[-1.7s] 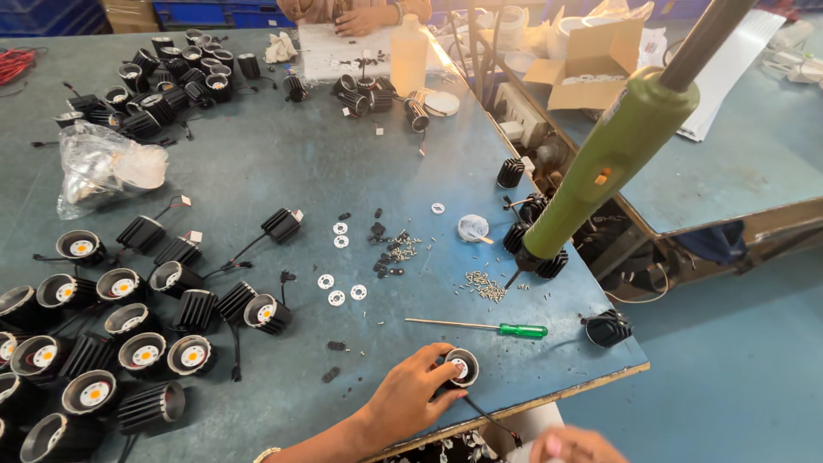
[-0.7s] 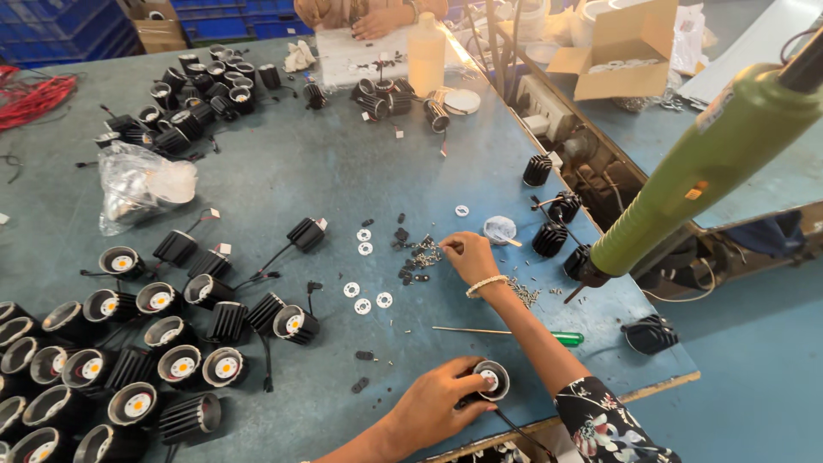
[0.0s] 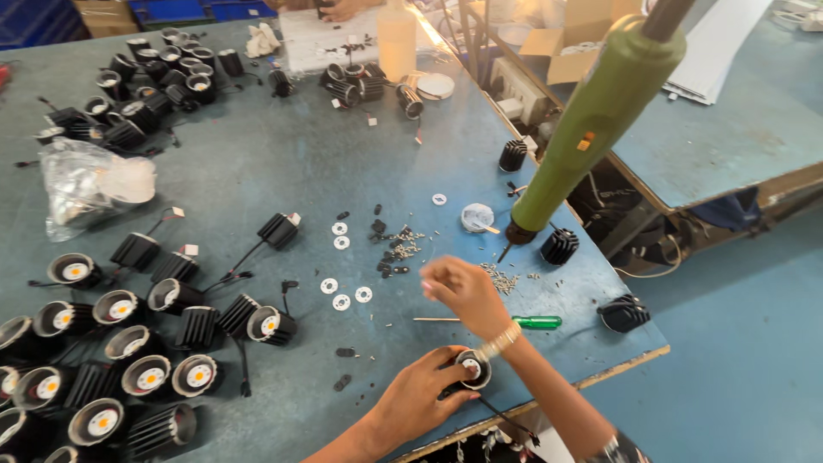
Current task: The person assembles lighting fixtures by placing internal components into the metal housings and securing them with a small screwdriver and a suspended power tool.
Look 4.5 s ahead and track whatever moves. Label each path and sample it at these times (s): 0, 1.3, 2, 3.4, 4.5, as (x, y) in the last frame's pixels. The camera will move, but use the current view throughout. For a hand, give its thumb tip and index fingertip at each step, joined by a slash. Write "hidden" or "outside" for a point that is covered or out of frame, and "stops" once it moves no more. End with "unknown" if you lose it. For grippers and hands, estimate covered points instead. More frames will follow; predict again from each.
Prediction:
olive green electric screwdriver: (585, 135) (710, 160) (655, 237) (613, 317) (614, 299)
right hand: (431, 283)/(431, 278) (554, 317)/(564, 307) (618, 324)/(576, 249) (589, 344)/(556, 311) (570, 335)/(544, 307)

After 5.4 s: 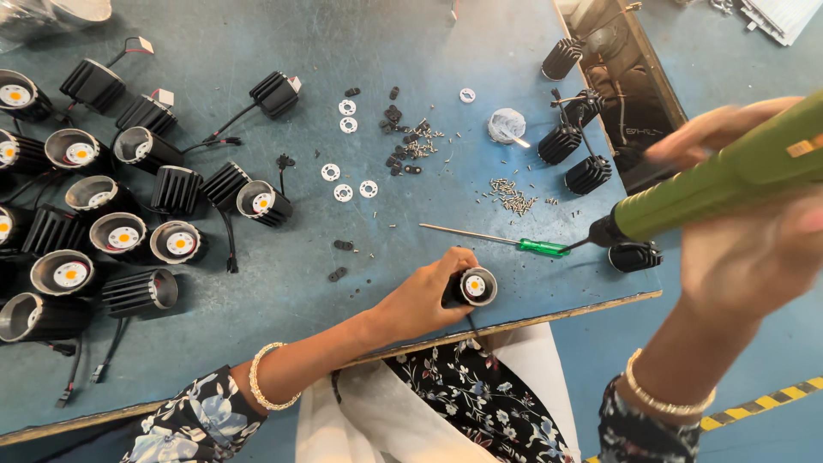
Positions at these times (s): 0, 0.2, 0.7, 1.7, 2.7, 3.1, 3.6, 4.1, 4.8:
black cylindrical LED housing: (473, 287) (475, 288) (482, 295) stops
olive green electric screwdriver: (727, 177) (730, 126) stops
left hand: (471, 310)/(472, 262) (473, 322)/(474, 267) (463, 315)/(479, 258) (466, 308)/(480, 293) (474, 312)/(480, 298) (475, 315)/(475, 305) (474, 319)/(476, 304) (471, 314)/(490, 292) (475, 318)/(481, 301)
right hand: (804, 224)/(732, 176) (613, 274)/(630, 262) (466, 318)/(484, 276) (467, 314)/(489, 275) (471, 318)/(491, 276) (488, 291)/(490, 281) (485, 293)/(489, 274) (486, 273)/(482, 272) (499, 260)/(475, 263)

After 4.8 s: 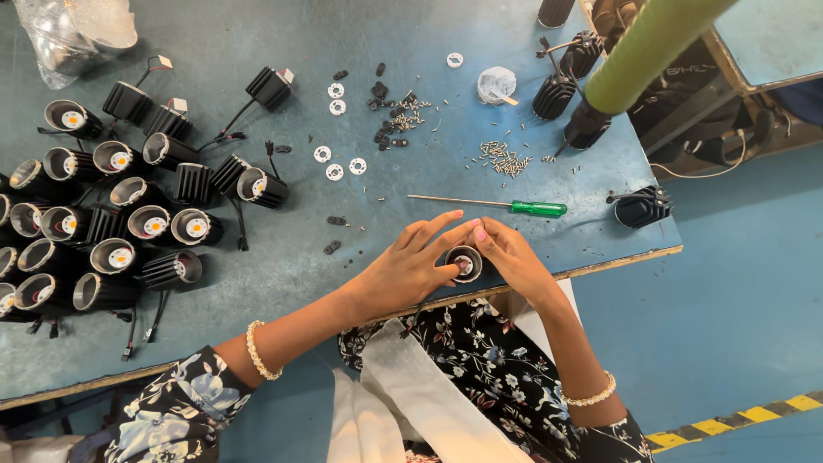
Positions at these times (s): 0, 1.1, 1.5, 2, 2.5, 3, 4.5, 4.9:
black cylindrical LED housing: (463, 264) (460, 260) (450, 256) stops
left hand: (452, 286)/(456, 269) (450, 283)/(455, 271) (441, 279)/(455, 256) (443, 286)/(441, 221) (453, 287)/(447, 243) (453, 287)/(445, 243) (437, 279)/(436, 239) (428, 276)/(434, 241)
right hand: (478, 230)/(461, 236) (467, 261)/(471, 243) (470, 255)/(463, 242) (458, 286)/(460, 242) (476, 273)/(467, 242) (525, 321)/(524, 309) (437, 286)/(447, 238) (440, 282)/(448, 241)

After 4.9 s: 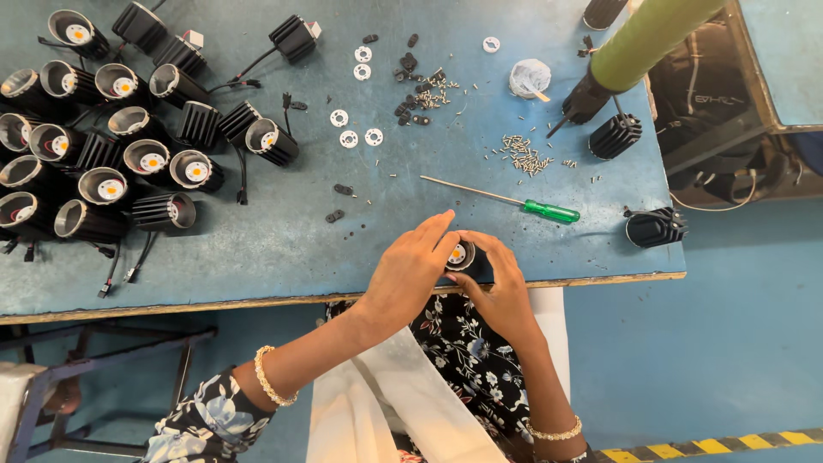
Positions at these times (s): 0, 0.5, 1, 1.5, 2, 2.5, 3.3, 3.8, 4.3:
left hand: (439, 268)/(452, 233) (442, 269)/(454, 242) (448, 272)/(453, 244) (452, 280)/(455, 245) (453, 279)/(454, 244) (452, 278)/(452, 246) (466, 282)/(457, 215) (472, 289)/(455, 216) (471, 285)/(453, 227)
right hand: (450, 276)/(465, 235) (457, 279)/(466, 246) (464, 280)/(463, 255) (465, 281)/(465, 255) (464, 283)/(465, 254) (463, 283)/(463, 252) (478, 277)/(471, 252) (469, 293)/(466, 258) (468, 295)/(469, 270)

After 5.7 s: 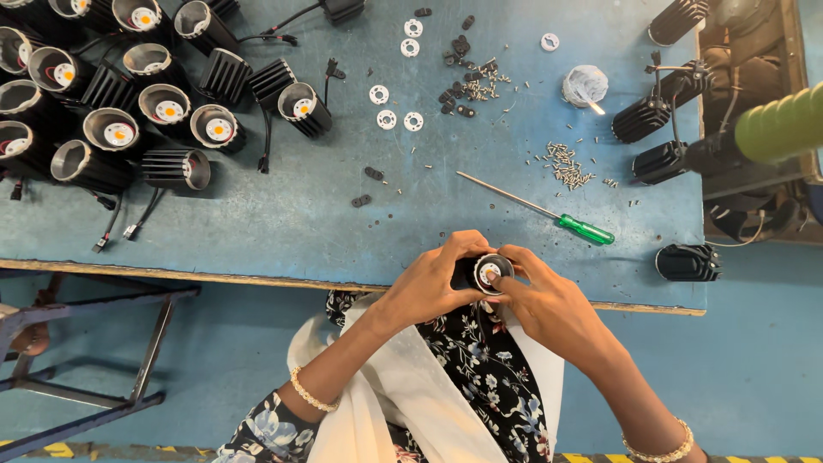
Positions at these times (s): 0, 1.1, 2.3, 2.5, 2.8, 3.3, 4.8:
black cylindrical LED housing: (487, 274) (482, 277) (467, 268) stops
green-handled manual screwdriver: (559, 220) (559, 220) (559, 220) (559, 220) (566, 227) (716, 382) (607, 327)
left hand: (491, 301)/(479, 239) (481, 303)/(484, 229) (473, 300)/(481, 239) stops
right hand: (509, 297)/(493, 280) (480, 304)/(496, 256) (480, 290)/(499, 262) (565, 254)/(579, 229) (586, 242)/(598, 231) (699, 360)/(718, 335) (631, 329)/(677, 299)

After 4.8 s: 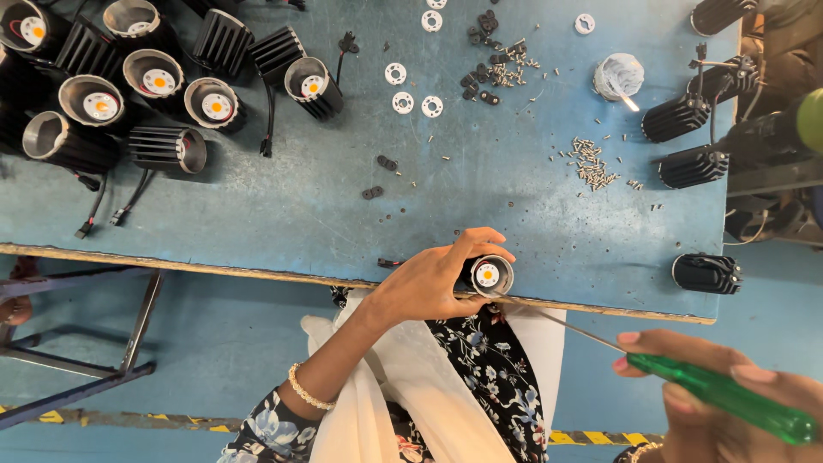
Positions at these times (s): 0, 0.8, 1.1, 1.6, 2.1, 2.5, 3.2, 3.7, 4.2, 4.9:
green-handled manual screwdriver: (643, 360) (627, 349) (627, 334) (625, 301) (635, 282) (630, 289) (642, 247) (637, 241) (629, 275) (608, 221)
right hand: (669, 365)/(726, 341) (674, 366)/(707, 340) (679, 354)/(732, 337) (660, 301)/(723, 308) (686, 279)/(732, 285) (669, 277)/(716, 285) (794, 230)/(684, 235) (781, 223)/(672, 238) (752, 280)/(656, 263) (708, 184)/(631, 215)

